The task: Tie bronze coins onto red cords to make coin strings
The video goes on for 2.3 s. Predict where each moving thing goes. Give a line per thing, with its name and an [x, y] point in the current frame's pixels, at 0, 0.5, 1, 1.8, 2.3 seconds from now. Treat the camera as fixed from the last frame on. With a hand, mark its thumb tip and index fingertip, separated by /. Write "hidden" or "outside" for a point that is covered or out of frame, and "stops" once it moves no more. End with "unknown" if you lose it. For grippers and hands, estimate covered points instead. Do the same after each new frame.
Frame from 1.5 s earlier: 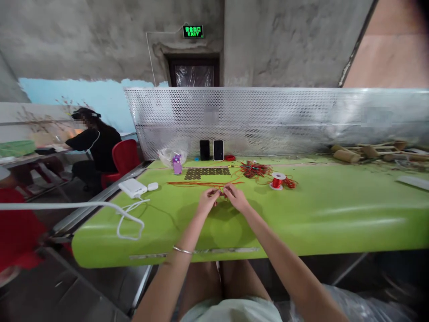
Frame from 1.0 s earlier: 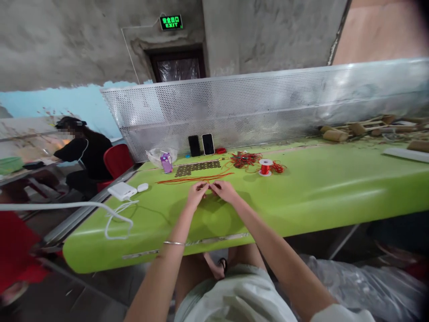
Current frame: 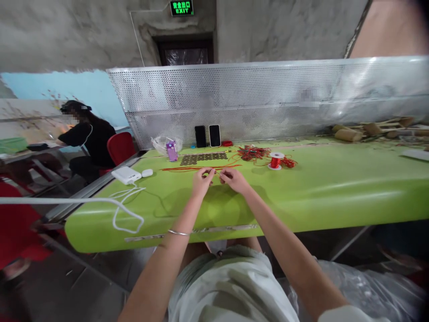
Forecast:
left hand: [218, 168]/[216, 171] [224, 176]/[224, 177] [223, 175]/[222, 175] [224, 175]/[221, 177] [220, 171]/[218, 172]
right hand: [220, 175]/[221, 179] [221, 169]/[219, 172] [221, 167]/[222, 171] [221, 169]/[222, 171] [218, 174]/[219, 178]

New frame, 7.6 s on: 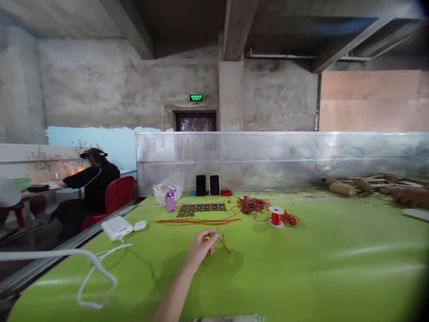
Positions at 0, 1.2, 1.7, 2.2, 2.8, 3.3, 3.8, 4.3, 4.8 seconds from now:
red cord with bronze coin: [218, 237] [218, 236] [219, 237] [223, 242] [211, 224] [211, 225] [208, 216] [209, 218] [210, 220]
left hand: [220, 234]/[219, 239] [220, 234]/[219, 238] [221, 235]/[219, 238] [211, 223]/[211, 224] [212, 217]/[213, 220] [212, 218]/[212, 220] [209, 212]/[208, 210] [209, 212]/[208, 211] [210, 215]/[210, 215]

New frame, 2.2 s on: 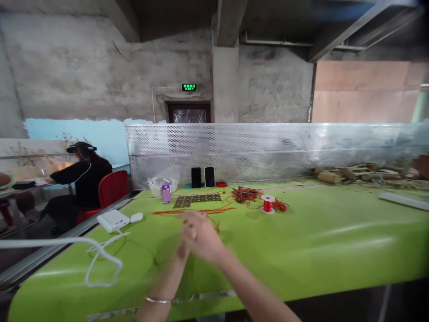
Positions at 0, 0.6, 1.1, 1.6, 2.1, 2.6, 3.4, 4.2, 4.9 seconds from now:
red cord with bronze coin: [217, 229] [206, 213] [207, 215] [203, 207] stops
left hand: [206, 212]/[206, 214] [207, 207]/[208, 210] [207, 208]/[207, 210] [204, 202]/[203, 201] [204, 202]/[203, 201] [205, 205]/[205, 205] stops
right hand: [186, 234]/[176, 220] [205, 207]/[205, 210] [206, 209]/[206, 210] [203, 203]/[202, 203] stops

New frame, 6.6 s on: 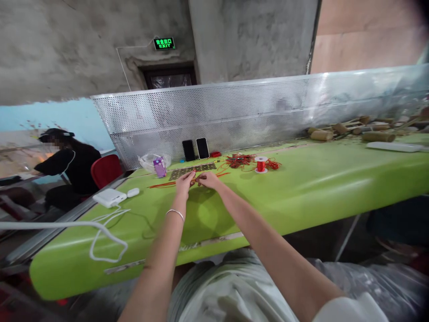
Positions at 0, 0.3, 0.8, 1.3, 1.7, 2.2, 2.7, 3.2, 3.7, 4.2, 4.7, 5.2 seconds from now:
red cord with bronze coin: [195, 179] [193, 176] [196, 176] [195, 176] [196, 176] [199, 178] [199, 178] [201, 179] [204, 180] [199, 175] stops
left hand: [193, 171]/[194, 172] [189, 171]/[190, 172] [194, 173]/[193, 173] [195, 174]/[194, 174] [194, 173]/[194, 174] [199, 175]/[199, 176] [200, 176]/[201, 176] [201, 177]/[201, 178] [206, 178]/[206, 181] [197, 171]/[197, 171] stops
right hand: [195, 178]/[195, 179] [196, 171]/[195, 172] [209, 158]/[204, 160] [205, 163]/[201, 160] [197, 174]/[198, 173] [198, 175]/[199, 175] [200, 172]/[200, 174] [211, 157]/[209, 157] [215, 157]/[212, 156] unknown

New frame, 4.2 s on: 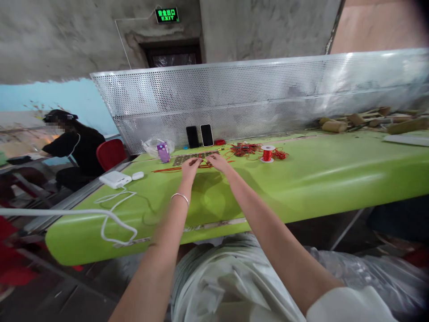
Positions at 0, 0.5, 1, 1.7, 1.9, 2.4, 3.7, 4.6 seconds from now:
red cord with bronze coin: [202, 161] [199, 161] [200, 161] [199, 161] [202, 161] [205, 162] [209, 165] [211, 166]
left hand: [200, 157]/[200, 157] [198, 156]/[198, 157] [198, 156]/[199, 157] [197, 156]/[198, 157] [199, 156]/[200, 157] [205, 158]/[206, 159] [207, 163]/[208, 162] [209, 167]/[210, 166]

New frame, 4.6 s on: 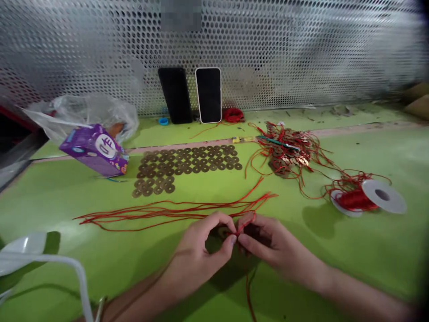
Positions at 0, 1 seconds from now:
left hand: [232, 234]/[235, 235] [230, 239]/[234, 244]

